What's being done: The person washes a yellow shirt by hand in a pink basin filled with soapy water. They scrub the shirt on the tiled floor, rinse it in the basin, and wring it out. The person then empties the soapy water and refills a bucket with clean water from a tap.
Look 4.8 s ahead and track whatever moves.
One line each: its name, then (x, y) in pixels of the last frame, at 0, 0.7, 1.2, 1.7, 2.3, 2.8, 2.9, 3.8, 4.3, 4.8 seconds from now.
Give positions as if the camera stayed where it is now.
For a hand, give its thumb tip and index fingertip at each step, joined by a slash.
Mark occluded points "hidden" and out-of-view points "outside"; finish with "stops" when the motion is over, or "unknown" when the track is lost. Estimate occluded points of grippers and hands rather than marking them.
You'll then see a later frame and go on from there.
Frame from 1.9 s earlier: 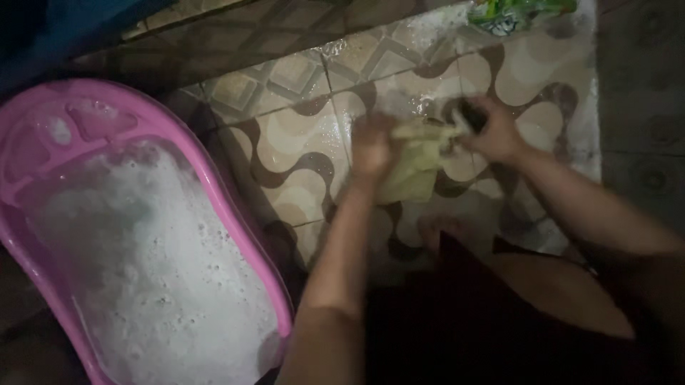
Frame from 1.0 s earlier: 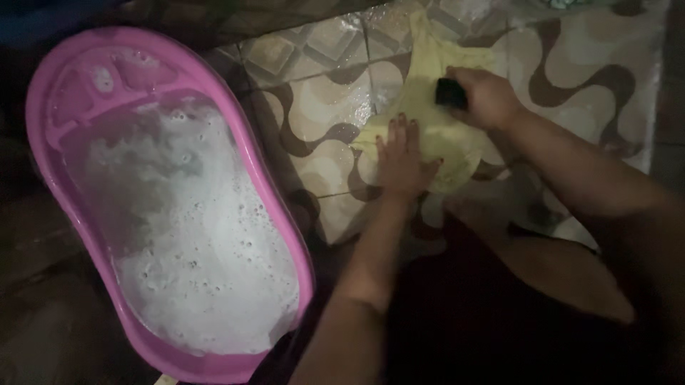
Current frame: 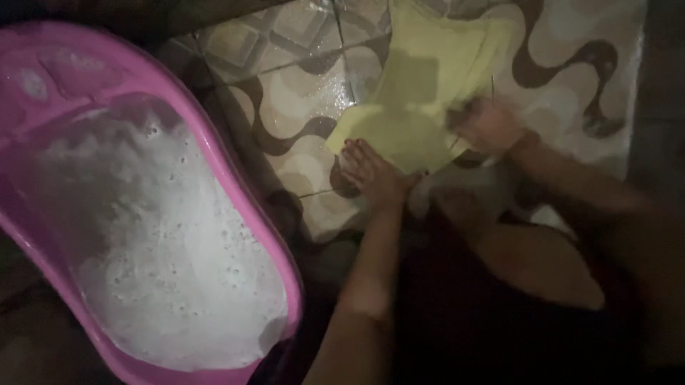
yellow baby shirt: (423, 91) (420, 97) (418, 107) (421, 102) (413, 103) (428, 90) (434, 96) (441, 126) (451, 98) (456, 118)
black scrub brush: (460, 114) (449, 121) (502, 65) (521, 39) (453, 94) (520, 22) (429, 136) (428, 65) (538, 39) (523, 47)
left hand: (427, 167)/(356, 136) (425, 174)/(352, 142) (452, 167)/(451, 159) (412, 154)/(397, 140) (408, 164)/(406, 160) (421, 164)/(417, 162) (424, 166)/(419, 163) (386, 152)/(366, 138) (421, 171)/(417, 149) (418, 187)/(417, 173)
right hand: (470, 99)/(477, 87) (463, 99)/(465, 83) (493, 74)/(520, 38) (477, 50)/(482, 44) (460, 85)/(470, 79) (461, 83)/(472, 72) (443, 105)/(450, 93) (431, 82)/(426, 37) (505, 38)/(523, 20) (516, 64)/(524, 32)

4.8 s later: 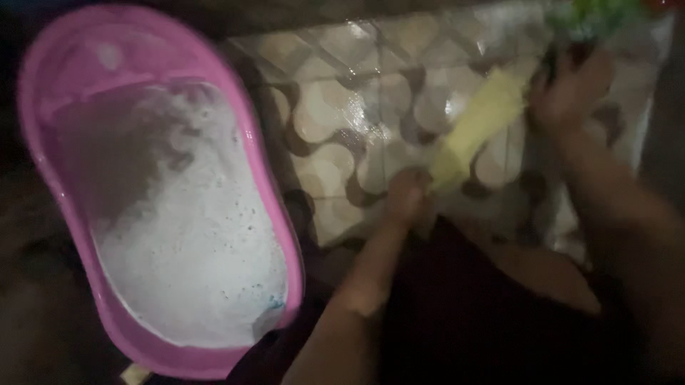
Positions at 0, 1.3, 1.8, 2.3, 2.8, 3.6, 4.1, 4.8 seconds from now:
yellow baby shirt: (478, 123) (178, 231) (127, 236) (159, 258) outside outside outside outside
black scrub brush: (557, 62) (330, 196) (330, 196) (330, 196) (330, 196) hidden hidden hidden
left hand: (430, 185)/(431, 171) (169, 253)/(167, 247) (210, 295)/(216, 291) (153, 253)/(171, 248) outside outside outside outside
right hand: (541, 80)/(553, 52) (185, 234)/(185, 213) (121, 257)/(145, 229) (129, 278)/(143, 258) unknown

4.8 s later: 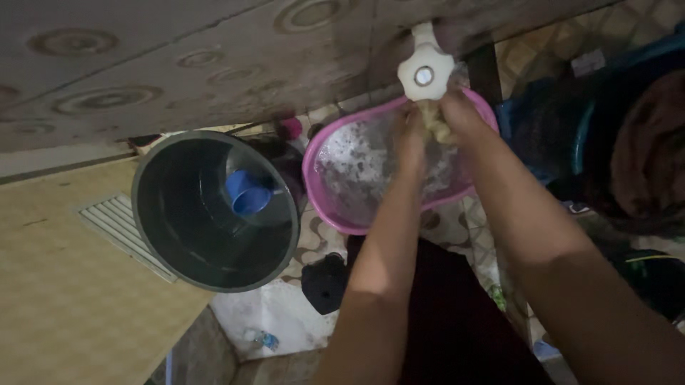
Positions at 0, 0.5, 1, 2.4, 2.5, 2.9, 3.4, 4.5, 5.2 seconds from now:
yellow baby shirt: (435, 121) (413, 121) hidden (389, 233) (363, 270) (305, 272) (363, 289) outside outside
left hand: (424, 108)/(420, 103) (396, 105)/(410, 103) (414, 131)/(418, 128) (309, 199)/(298, 180) (243, 216)/(243, 194) (70, 176)/(139, 164) (156, 271)/(266, 192) (442, 353)/(483, 291) outside
right hand: (432, 88)/(423, 90) (420, 114)/(417, 101) (416, 126)/(416, 118) (500, 230)/(561, 112) (468, 274)/(490, 139) (483, 290)/(481, 233) (513, 314)/(492, 218) outside outside

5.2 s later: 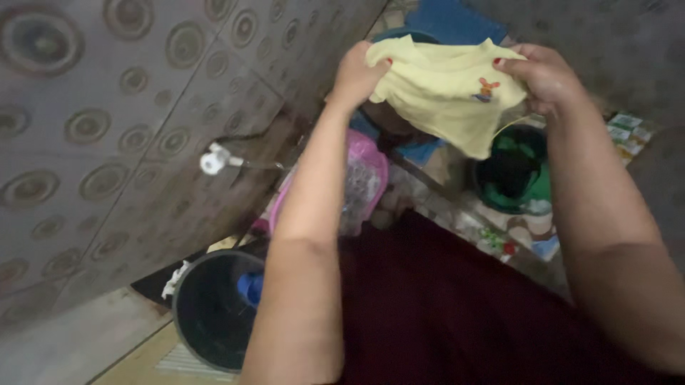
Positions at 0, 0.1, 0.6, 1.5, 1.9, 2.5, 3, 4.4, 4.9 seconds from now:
yellow baby shirt: (449, 91) (474, 64) (465, 57) hidden hidden hidden hidden hidden hidden
pink plastic basin: (337, 187) (337, 187) (337, 187) (347, 170) (355, 173) (353, 174) (357, 174) (363, 191) (370, 196)
small blue detergent sachet: hidden hidden hidden (346, 209) (358, 238) (275, 233) stops
left hand: (389, 64)/(380, 52) (420, 60)/(405, 37) (357, 158)/(357, 154) (347, 247)/(335, 246) (338, 252)/(335, 255) (355, 250)/(352, 253) (359, 250)/(350, 253) (361, 261)/(358, 264) (349, 262)/(339, 280)
right hand: (496, 63)/(495, 58) (502, 57)/(502, 47) (457, 99)/(452, 94) (353, 219)/(341, 200) (350, 230)/(347, 221) (383, 194)/(382, 195) (384, 191)/(386, 191) (380, 199)/(380, 196) (373, 196)/(373, 193)

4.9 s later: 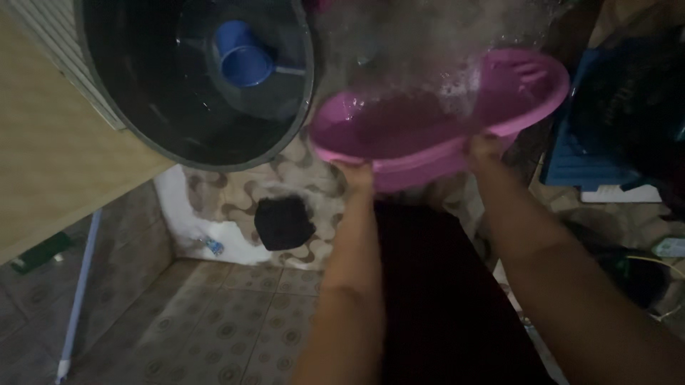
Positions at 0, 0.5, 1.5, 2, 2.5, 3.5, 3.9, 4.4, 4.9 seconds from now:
pink plastic basin: (439, 118) (470, 120) (555, 90) outside hidden outside outside outside outside
left hand: (365, 158)/(334, 160) (361, 178)/(343, 185) (363, 168)/(350, 169) (372, 118)/(375, 76) outside outside outside outside outside
right hand: (475, 133)/(477, 129) (484, 128)/(488, 121) (558, 123)/(570, 115) outside unknown

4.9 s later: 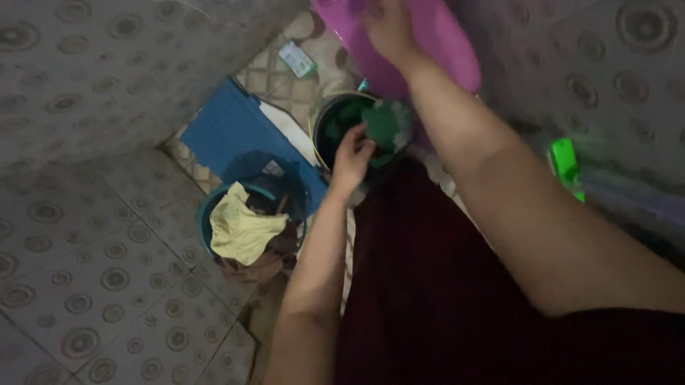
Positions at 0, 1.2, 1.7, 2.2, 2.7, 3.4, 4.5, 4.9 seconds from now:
pink plastic basin: (412, 43) (479, 53) (479, 53) hidden hidden hidden hidden hidden
large dark bucket: outside outside outside outside outside outside (316, 364) (301, 353)
left hand: (372, 144)/(368, 126) (262, 214)/(263, 203) (202, 303)/(199, 293) (207, 343)/(202, 337) (196, 319)/(195, 310) (234, 347)/(232, 336) (332, 372)/(321, 376) (302, 316)/(300, 315)
right hand: (368, 14)/outside (299, 169)/(292, 167) (193, 238)/(194, 242) (158, 293)/(161, 297) (175, 302)/(180, 302) (223, 327)/(224, 323) (300, 354)/(299, 348) (269, 336)/(266, 327)

